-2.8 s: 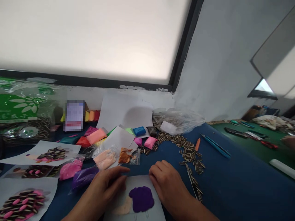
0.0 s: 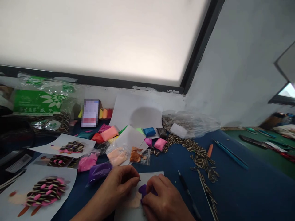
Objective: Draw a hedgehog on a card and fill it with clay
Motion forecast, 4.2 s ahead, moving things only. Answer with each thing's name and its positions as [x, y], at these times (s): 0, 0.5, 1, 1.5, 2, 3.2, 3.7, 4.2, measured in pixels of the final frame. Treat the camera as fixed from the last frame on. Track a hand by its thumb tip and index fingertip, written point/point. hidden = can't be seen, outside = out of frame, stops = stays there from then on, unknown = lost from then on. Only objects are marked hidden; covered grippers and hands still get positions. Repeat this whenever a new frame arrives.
flattened purple clay piece: [147, 194] [149, 197] [151, 200] [149, 198] [146, 194] stops
left hand: [141, 180]/[139, 183] [144, 182]/[139, 186] [153, 196]/[146, 198] [153, 188]/[147, 202] [134, 180]/[142, 182] [131, 182]/[145, 187] [130, 182]/[145, 187] [127, 190]/[145, 181]
right hand: [147, 199]/[145, 205] [151, 193]/[145, 194] [149, 194]/[146, 196] [151, 192]/[148, 197] [152, 189]/[149, 201] [149, 203]/[148, 211] unknown

